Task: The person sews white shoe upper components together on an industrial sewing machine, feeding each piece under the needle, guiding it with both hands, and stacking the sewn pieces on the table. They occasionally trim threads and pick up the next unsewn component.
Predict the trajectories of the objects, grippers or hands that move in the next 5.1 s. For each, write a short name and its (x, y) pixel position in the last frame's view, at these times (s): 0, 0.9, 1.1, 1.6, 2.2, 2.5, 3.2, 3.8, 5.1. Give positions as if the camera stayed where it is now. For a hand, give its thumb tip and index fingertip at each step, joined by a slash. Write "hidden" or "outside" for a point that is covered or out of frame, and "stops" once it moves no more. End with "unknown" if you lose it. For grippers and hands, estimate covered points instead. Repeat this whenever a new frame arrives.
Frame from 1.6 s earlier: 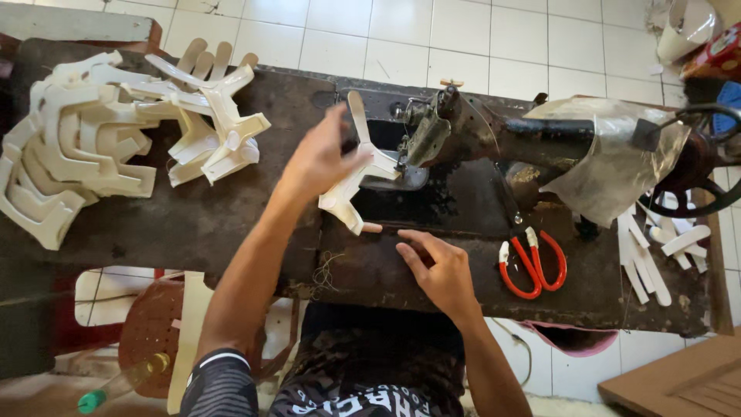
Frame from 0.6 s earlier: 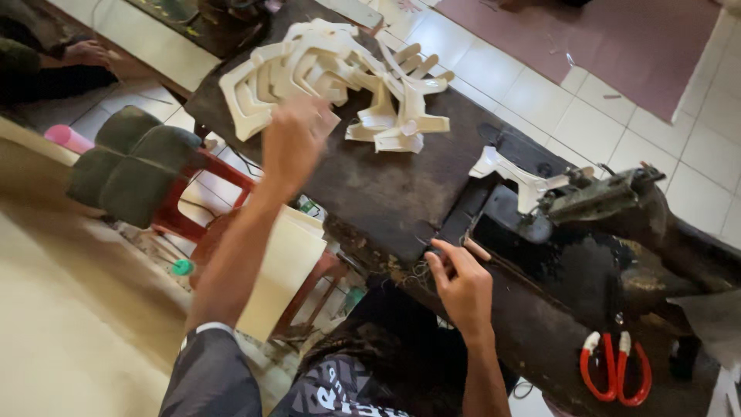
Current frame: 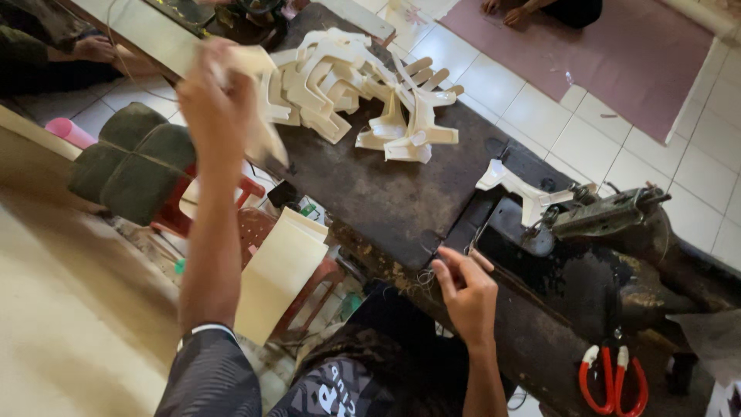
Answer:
white shoe upper piece: (257, 98) (511, 263) (513, 259) (473, 285) (537, 304) (534, 317) (526, 302) (548, 290) (550, 279)
left hand: (248, 74)/(238, 51) (467, 243)/(481, 235) (468, 253)/(462, 223) (503, 264)/(497, 267) (525, 295)/(529, 278) (517, 288)/(521, 285) (499, 291)/(512, 285) (514, 272)/(521, 266) (511, 258)/(518, 250)
right hand: (434, 261)/(443, 244) (525, 282)/(503, 265) (519, 277)/(510, 268) (504, 286)/(493, 272) (536, 307)/(536, 296) (540, 293)/(544, 296) (515, 284)/(525, 267) (586, 235)/(633, 203) (593, 382)/(629, 369)

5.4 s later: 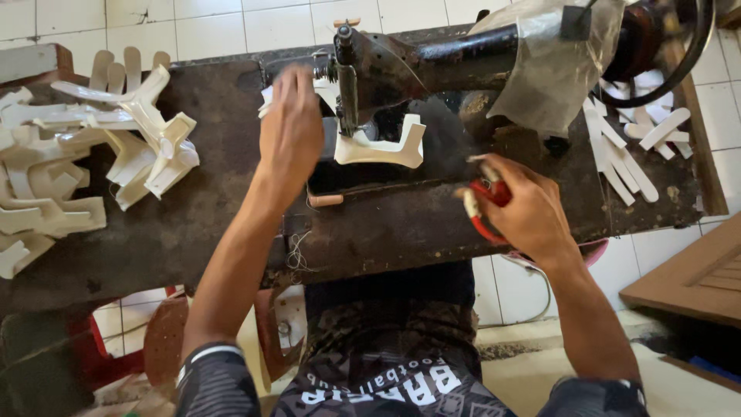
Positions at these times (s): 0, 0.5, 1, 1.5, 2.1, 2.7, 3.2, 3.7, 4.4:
white shoe upper piece with strap: (315, 88) (244, 91) (166, 95) (136, 113) stops
white shoe upper piece: (380, 151) (380, 151) (380, 151) (380, 151) (393, 128) (395, 128) (387, 149) (382, 157) (377, 156)
red-handled scissors: (484, 197) (417, 148) (451, 166) (485, 179) (508, 171) stops
left hand: (317, 102)/(312, 84) (344, 71)/(329, 57) (134, 46)/(128, 49) (102, 80)/(59, 64) (367, 154)/(368, 124) (382, 153)/(377, 123) (377, 173)/(384, 147) (379, 182)/(381, 153) (370, 184)/(375, 156)
right hand: (468, 194)/(485, 156) (405, 165)/(438, 143) (444, 164)/(463, 138) (488, 178)/(506, 148) (389, 154)/(391, 121) (386, 143)/(386, 131) (398, 137)/(395, 129) (398, 123)/(396, 124) (394, 130)/(400, 136)

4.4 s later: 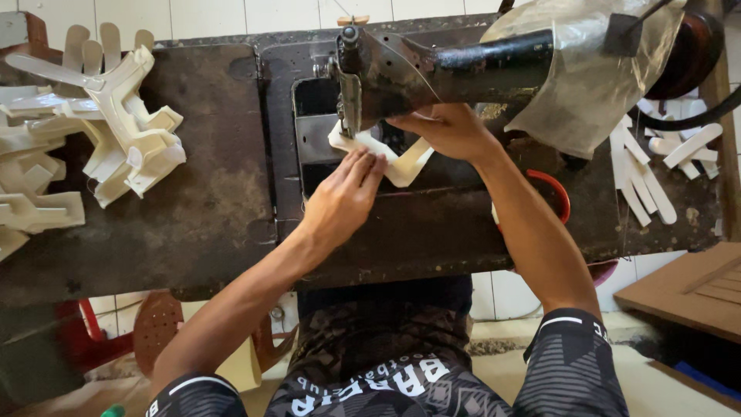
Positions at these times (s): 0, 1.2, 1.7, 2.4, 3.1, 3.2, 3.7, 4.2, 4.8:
white shoe upper piece: (380, 153) (360, 150) (361, 150) (363, 145) (379, 127) (378, 126) (352, 131) (317, 100) (308, 153)
left hand: (370, 184)/(378, 154) (362, 197)/(367, 177) (356, 190)/(369, 163) (346, 169)/(363, 151) (352, 166)/(349, 147) (352, 159)/(346, 143) (344, 146)/(342, 112) (339, 153)/(330, 130) (360, 160)/(339, 142)
right hand: (399, 125)/(406, 131) (395, 195)/(393, 183) (397, 180)/(391, 168) (398, 176)/(388, 159) (377, 193)/(361, 175) (376, 183)/(366, 166) (390, 114)/(386, 116) (386, 115)/(374, 107) (385, 117)/(372, 103)

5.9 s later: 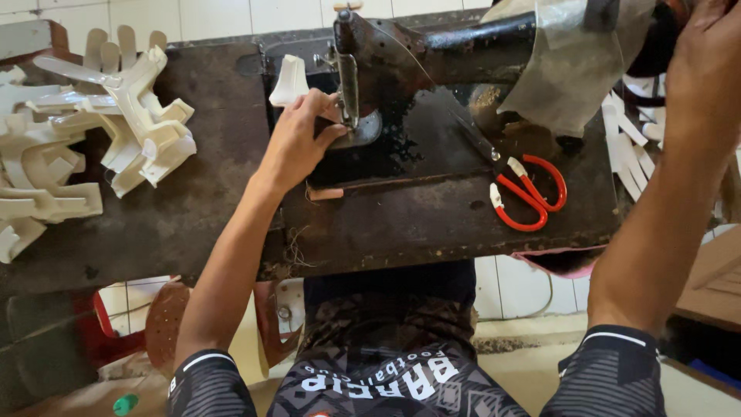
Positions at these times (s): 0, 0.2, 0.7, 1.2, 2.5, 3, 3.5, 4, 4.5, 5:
white shoe upper piece: (298, 90) (309, 98) (305, 88) (313, 123) (310, 135) (310, 135) (310, 135) (310, 135) (331, 134) (333, 128)
long white strap strip: hidden hidden hidden hidden (602, 133) (567, 184) (427, 202) (385, 226) (426, 200) (426, 200)
small white tab: hidden hidden hidden hidden hidden (566, 163) (432, 168) (506, 142) (390, 139) (360, 137)
left hand: (342, 129)/(328, 111) (301, 109)/(290, 83) (288, 86)/(273, 69) (295, 135)/(258, 95) (455, 195)/(458, 186) (497, 201)/(497, 183) (421, 185)/(423, 179) (398, 204)/(393, 199) (347, 152)/(339, 135) (350, 172)/(350, 150)
right hand: (717, 4)/(706, 12) outside/(705, 8) (572, 133)/(575, 147) (390, 27)/(368, 6) (605, 159)/(617, 146) (572, 224)/(588, 228) (434, 189)/(442, 175) (487, 155)/(499, 147) (399, 138)/(399, 129) (373, 133)/(378, 128)

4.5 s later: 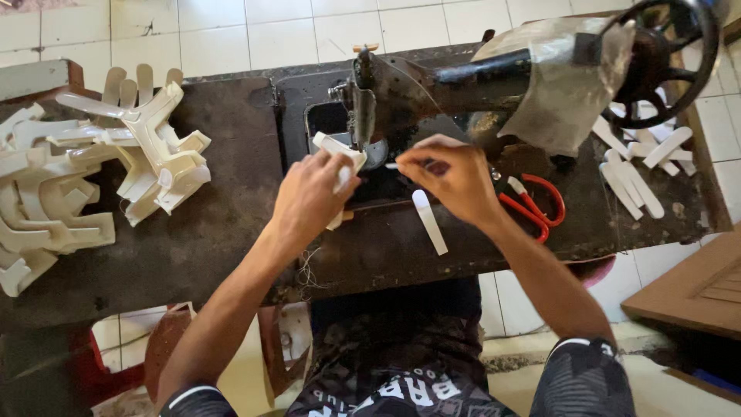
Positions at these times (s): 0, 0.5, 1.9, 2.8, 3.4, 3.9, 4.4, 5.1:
white shoe upper piece: (339, 162) (340, 156) (334, 146) (348, 200) (390, 183) (392, 171) (394, 146) (376, 148)
small white tab: (397, 166) (366, 164) (359, 156) (354, 157) (356, 163) (356, 162) hidden hidden
left hand: (354, 178)/(347, 163) (357, 197)/(357, 177) (352, 177)/(360, 161) (365, 188)/(357, 162) (352, 171)/(346, 156) (346, 170)/(338, 151) (357, 180)/(337, 163) (345, 159)/(351, 133)
right hand: (405, 165)/(405, 156) (377, 160)/(381, 155) (419, 157)/(423, 150) (394, 131)/(391, 109) (388, 133)/(384, 94) (399, 152)/(404, 152) (417, 176)/(421, 160) (392, 132)/(394, 135)

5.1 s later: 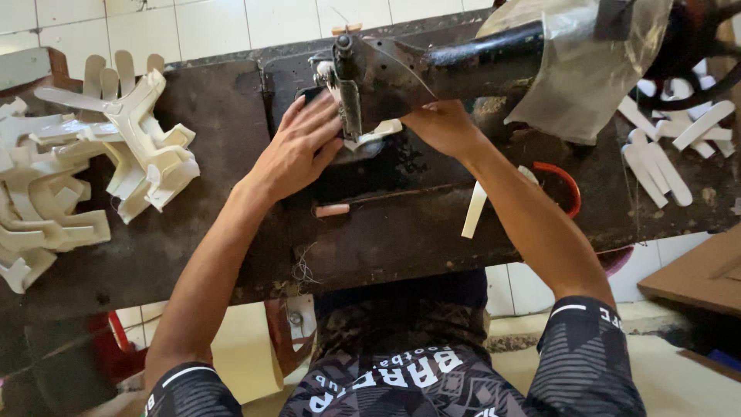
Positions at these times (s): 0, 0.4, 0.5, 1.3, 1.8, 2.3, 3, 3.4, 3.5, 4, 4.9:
white shoe upper piece: (373, 131) (312, 95) (305, 106) (370, 170) (384, 165) (390, 159) (368, 221) (335, 185) (339, 190) (323, 157) (316, 141)
long white strap strip: (475, 208) (475, 208) (475, 208) (475, 208) (475, 208) (475, 208) (475, 208) (475, 208) (481, 204) (448, 174) (388, 132)
small white tab: hidden hidden hidden hidden hidden (350, 142) (328, 203) (298, 163) (296, 159) (286, 142) (287, 124)
black sewing machine handwheel: (691, 37) (691, 37) (691, 37) (691, 37) (687, 37) (712, 26) (718, 16) (707, 26) stops
left hand: (340, 143)/(345, 115) (338, 153)/(340, 127) (337, 158)/(337, 129) (414, 198)/(373, 156) (363, 158)/(343, 151) (348, 152)/(331, 161) (326, 221)/(314, 233) (303, 186)/(286, 179) (349, 188)/(331, 176) (365, 176)/(349, 156) (357, 182)/(354, 166)
right hand: (392, 110)/(394, 114) (390, 112)/(389, 114) (390, 113)/(396, 121) (577, 110)/(575, 95) (702, 15)/(701, 16) (391, 33)/(362, 15) outside (554, 174)/(565, 158) (473, 214)/(480, 191) (446, 172)/(453, 157) (383, 136)/(390, 139)

